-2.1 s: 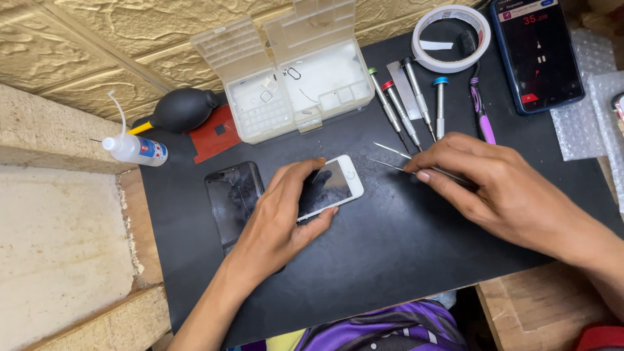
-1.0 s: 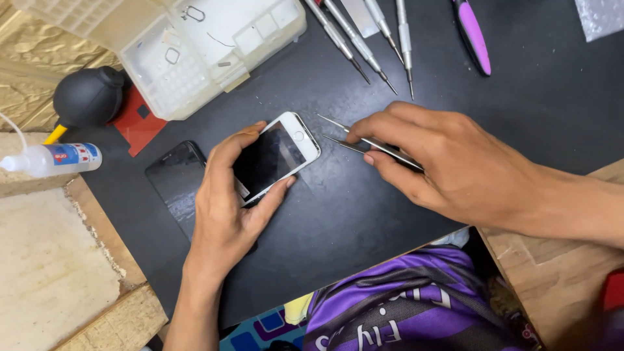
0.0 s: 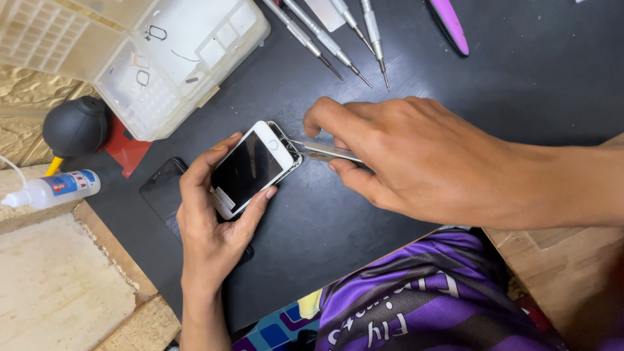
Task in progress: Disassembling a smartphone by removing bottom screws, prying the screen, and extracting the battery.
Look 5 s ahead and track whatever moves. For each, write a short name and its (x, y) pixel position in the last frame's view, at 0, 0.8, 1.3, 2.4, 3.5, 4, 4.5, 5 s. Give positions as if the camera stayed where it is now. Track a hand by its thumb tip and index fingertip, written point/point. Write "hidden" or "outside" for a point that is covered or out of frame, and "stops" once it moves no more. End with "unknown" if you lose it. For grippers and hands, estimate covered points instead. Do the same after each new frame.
metal tweezers: (349, 156) (342, 157) (339, 156) (342, 158) (327, 153) (345, 160) (354, 162) (369, 121)
left hand: (272, 191)/(221, 151) (269, 192)/(221, 150) (270, 192)/(221, 149) (270, 191)/(222, 151) (272, 191)/(224, 150) (269, 190)/(222, 148) (270, 188)/(224, 149) (260, 197)/(203, 162)
right hand: (340, 171)/(317, 138) (336, 172)/(308, 134) (333, 170)/(306, 131) (340, 169)/(319, 132) (339, 166)/(314, 121) (337, 167)/(328, 141) (345, 174)/(328, 138) (361, 139)/(351, 89)

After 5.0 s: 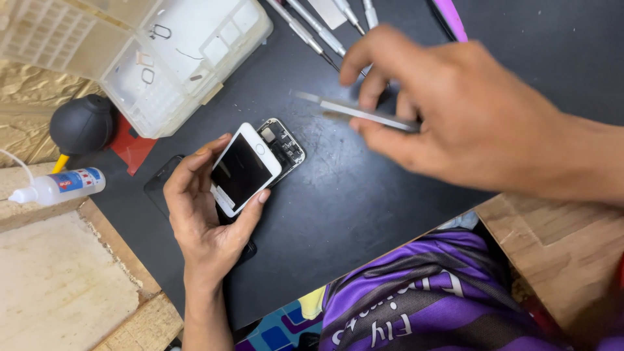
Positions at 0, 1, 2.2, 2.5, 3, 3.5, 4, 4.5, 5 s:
white smartphone: (252, 168) (163, 225) (177, 202) (199, 190) (202, 182) (199, 183) (202, 184) stops
metal tweezers: (369, 115) (315, 20) (188, 75) stops
left hand: (263, 193)/(206, 158) (168, 260)/(112, 211) (179, 249)/(141, 200) (179, 247)/(145, 200) (184, 238)/(144, 191) (181, 236)/(142, 191) (180, 237)/(143, 188) (181, 238)/(145, 187) (179, 238)/(146, 183)
right hand: (361, 134)/(351, 84) (360, 18)/(354, 7) (276, 186)/(238, 133) (263, 188)/(233, 144) (268, 183)/(239, 135) (247, 166)/(233, 152) (253, 164)/(233, 146) (246, 163)/(238, 144) (243, 152)/(240, 142)

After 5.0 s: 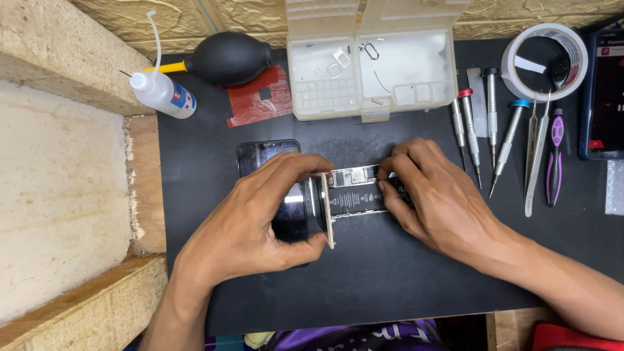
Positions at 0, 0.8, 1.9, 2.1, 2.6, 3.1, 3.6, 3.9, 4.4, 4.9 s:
white smartphone: (357, 193) (367, 190) (370, 191) (370, 191) (370, 191) (370, 190) (365, 190) (366, 188) stops
flat metal pry tool: (477, 102) (477, 102) (477, 102) (477, 102) (483, 109) (525, 79) (458, 179) (441, 178) (434, 206) (430, 207)
left hand: (326, 234)/(331, 170) (336, 232)/(335, 178) (338, 230)/(341, 175) (336, 231)/(340, 174) (337, 232)/(338, 174) (334, 232)/(334, 172) (327, 230)/(334, 171) (327, 228)/(336, 173) (330, 222)/(335, 169) (328, 220)/(335, 169)
right hand: (383, 185)/(386, 176) (496, 116)/(495, 102) (489, 146)/(478, 82) (493, 123)/(493, 106) (480, 112)/(495, 113) (501, 90)/(514, 86) (451, 171)/(440, 155) (420, 190)/(409, 181) (404, 211)/(410, 202) (399, 213)/(406, 204)

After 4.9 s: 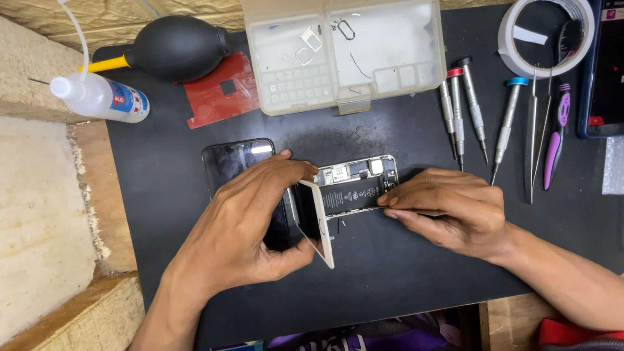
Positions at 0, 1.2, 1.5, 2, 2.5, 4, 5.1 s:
flat metal pry tool: (419, 212) (390, 244) (394, 245) (418, 239) (533, 202) (587, 25) (495, 84)
black phone battery: (349, 196) (349, 196) (352, 196) (357, 194) (413, 142) (408, 46) (408, 46)
right hand: (386, 215)/(393, 206) (376, 230)/(393, 239) (379, 227)/(393, 236) (397, 218)/(404, 220) (467, 165)/(499, 172) (512, 36)/(536, 30) (506, 97)/(509, 93)

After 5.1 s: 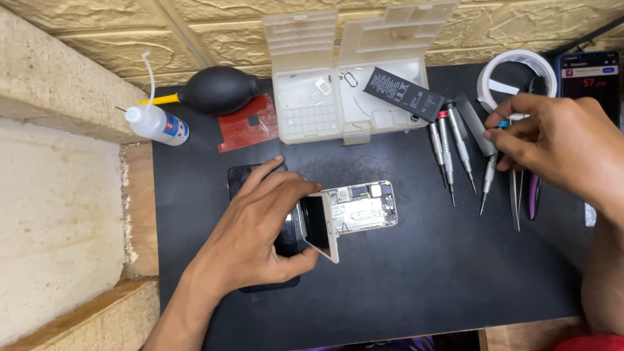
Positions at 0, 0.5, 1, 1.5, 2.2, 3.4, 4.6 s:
flat metal pry tool: (474, 125) (464, 162) stops
right hand: (487, 136)/(490, 133) (417, 142)/(417, 120) (327, 98)/(313, 87) (328, 97)/(324, 89) (332, 98)/(327, 84) (326, 101)/(327, 93) (327, 99)/(325, 87)

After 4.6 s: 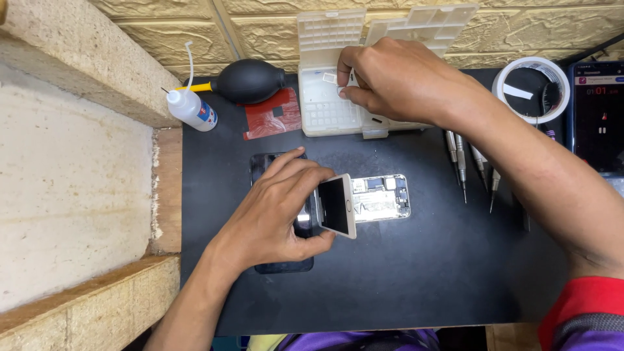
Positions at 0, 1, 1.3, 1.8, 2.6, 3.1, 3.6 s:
silver SIM ejector pin: (341, 91) hidden hidden hidden (374, 174) stops
left hand: (335, 227)/(335, 178) (334, 227)/(334, 179) (332, 227)/(335, 175) (334, 229)/(336, 179) (345, 232)/(340, 194) stops
right hand: (350, 94)/(349, 83) (397, 167)/(386, 152) (402, 173)/(389, 161) (404, 169)/(387, 158) (375, 174)/(366, 168) (372, 172)/(365, 170) (372, 174)/(365, 174)

